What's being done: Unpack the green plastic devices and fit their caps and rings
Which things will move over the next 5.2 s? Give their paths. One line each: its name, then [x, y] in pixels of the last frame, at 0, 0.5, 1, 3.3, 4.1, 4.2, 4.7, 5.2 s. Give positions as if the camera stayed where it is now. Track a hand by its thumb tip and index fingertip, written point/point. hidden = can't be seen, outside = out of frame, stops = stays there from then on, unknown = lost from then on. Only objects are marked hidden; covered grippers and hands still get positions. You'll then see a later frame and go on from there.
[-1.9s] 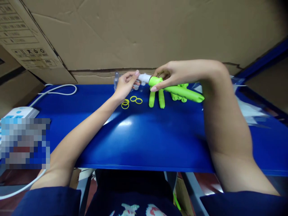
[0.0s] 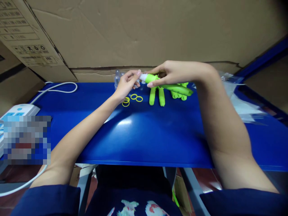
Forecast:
green plastic handle: [169, 86] [166, 89] [181, 84] [167, 93] stops
green plastic handle: [174, 94] [174, 94] [174, 94] [174, 94] [171, 85] [171, 84] [169, 70] [167, 76]
white translucent cap: [143, 77] [142, 74] [166, 71] [161, 79] stops
white translucent cap: hidden hidden hidden [137, 80] [142, 71] [143, 69] [147, 62] [147, 63]
left hand: [142, 69]/[142, 75] [140, 69]/[142, 75] [138, 79]/[142, 78] [144, 99]/[145, 95] [137, 80]/[143, 79] [138, 80]/[142, 79] [145, 51]/[149, 52] [146, 54]/[150, 55]
right hand: [147, 87]/[143, 80] [145, 87]/[143, 74] [162, 80]/[173, 78] [172, 81]/[174, 83] [172, 82]/[172, 84] [175, 80]/[175, 83] [177, 64]/[177, 66] [169, 72]/[171, 75]

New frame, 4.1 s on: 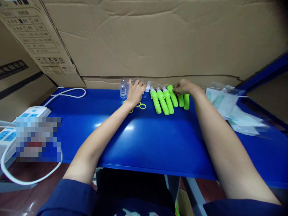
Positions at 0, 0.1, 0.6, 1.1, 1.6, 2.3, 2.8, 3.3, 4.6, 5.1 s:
green plastic handle: [173, 96] [173, 95] [173, 86] [171, 93] [179, 92] [178, 95] [169, 93] [169, 95] [178, 101] hidden
white translucent cap: [147, 81] [147, 80] [151, 74] [151, 76] [151, 78] [151, 78] [147, 75] [150, 74] [170, 90] hidden
left hand: [142, 89]/[147, 88] [142, 89]/[146, 88] [150, 66]/[153, 66] [151, 68]/[154, 69] [155, 72]/[154, 73] [159, 80]/[152, 71] [155, 76]/[148, 67] [152, 77]/[147, 67] [147, 81]/[150, 75] [147, 83]/[153, 78]
right hand: [174, 92]/[174, 94] [177, 90]/[177, 94] [179, 77]/[179, 79] [171, 84]/[173, 87] [174, 83]/[175, 86] [163, 80]/[160, 79] [157, 93]/[150, 78] [158, 92]/[151, 78] [168, 100]/[172, 96] unknown

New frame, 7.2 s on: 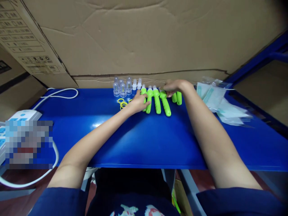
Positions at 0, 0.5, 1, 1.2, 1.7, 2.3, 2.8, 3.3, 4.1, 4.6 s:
green plastic handle: [144, 98] [142, 104] [144, 105] [145, 106] [143, 109] stops
green plastic handle: [149, 101] [149, 101] [149, 101] [149, 101] [149, 101] [152, 108] [151, 105] [155, 106] stops
green plastic handle: [165, 104] [164, 107] [166, 108] [166, 108] [167, 105] [169, 107] [168, 103] [172, 105] stops
white translucent cap: [161, 89] [163, 92] [161, 91] [161, 91] [161, 89] [159, 88] [160, 82] [149, 84] hidden hidden
left hand: [149, 103]/[147, 98] [145, 88]/[141, 86] [148, 89]/[144, 88] [144, 87]/[139, 85] [140, 88]/[140, 86] [151, 88]/[149, 87] [149, 86]/[146, 87] [145, 87]/[142, 85] [149, 85]/[144, 77] [145, 88]/[140, 87]

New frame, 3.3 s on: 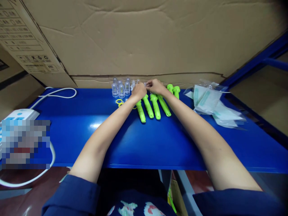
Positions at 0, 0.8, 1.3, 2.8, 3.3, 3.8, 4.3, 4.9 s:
green plastic handle: [140, 110] [140, 110] [140, 110] [140, 110] [140, 110] [140, 110] [146, 111] [149, 100]
green plastic handle: [148, 107] [148, 107] [148, 107] [148, 107] [148, 107] [148, 107] [154, 108] [157, 102]
green plastic handle: [155, 106] [155, 106] [155, 106] [165, 102] [165, 103] [161, 100] [156, 94] [156, 94]
green plastic handle: [164, 105] [164, 105] [164, 105] [164, 105] [164, 105] [164, 105] [165, 101] [165, 97]
white translucent cap: hidden hidden hidden [148, 90] [141, 90] [134, 91] stops
left hand: [144, 88]/[140, 86] [147, 86]/[143, 78] [144, 89]/[139, 88] [146, 88]/[148, 88] [133, 91]/[133, 89] [135, 87]/[136, 82] [159, 109]/[148, 99] [167, 116]/[158, 100]
right hand: [142, 87]/[143, 85] [148, 88]/[151, 87] [148, 89]/[149, 91] [148, 98]/[148, 86] [153, 93]/[154, 85] [154, 87]/[156, 83] unknown

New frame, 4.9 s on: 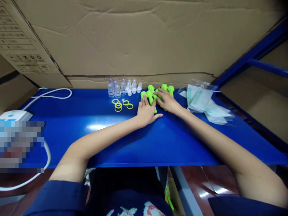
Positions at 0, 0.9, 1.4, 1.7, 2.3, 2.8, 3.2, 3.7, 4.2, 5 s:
green plastic handle: [144, 100] [146, 96] [145, 96] [147, 91] [135, 98] [135, 102] stops
green plastic handle: [152, 101] [145, 96] stops
yellow ring: [130, 106] [131, 106] [131, 106] [131, 99] [123, 86] [125, 89] [124, 94] [129, 92] [128, 92] [129, 90]
left hand: [162, 115]/[154, 99] [138, 104]/[137, 98] [132, 108]/[130, 107] [130, 97]/[131, 100] [120, 82]/[122, 85] [124, 83]/[125, 89] [124, 89]/[124, 91] [128, 89]/[130, 93] [130, 93]/[131, 91] [137, 97]/[133, 91]
right hand: [156, 98]/[152, 94] [152, 91]/[150, 88] [141, 93]/[143, 89] [143, 88]/[147, 81] [132, 98]/[133, 89] [132, 101]/[131, 96] [130, 105]/[128, 98] stops

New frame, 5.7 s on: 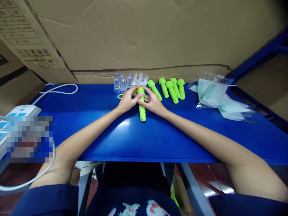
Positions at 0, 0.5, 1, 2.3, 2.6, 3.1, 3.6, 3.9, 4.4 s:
green plastic handle: [142, 104] [143, 103] [143, 103] [133, 104] [133, 104] [134, 102] [136, 97] [135, 99] [135, 100]
yellow ring: [140, 88] [142, 86] [143, 87] [136, 88] [136, 89] [138, 86] [144, 83] [142, 85] [142, 86]
left hand: [145, 94]/[144, 90] [146, 93]/[143, 87] [146, 93]/[143, 86] [138, 95]/[136, 89] [138, 96]/[136, 90] [141, 92]/[139, 86] [144, 88]/[144, 82] [142, 90]/[142, 85] [144, 91]/[141, 86]
right hand: [136, 103]/[138, 86] [138, 102]/[141, 86] [139, 100]/[142, 86] [137, 94]/[138, 92] [137, 95]/[138, 92] [137, 94]/[140, 89] [140, 91]/[145, 85] [139, 92]/[144, 88] [139, 93]/[143, 89]

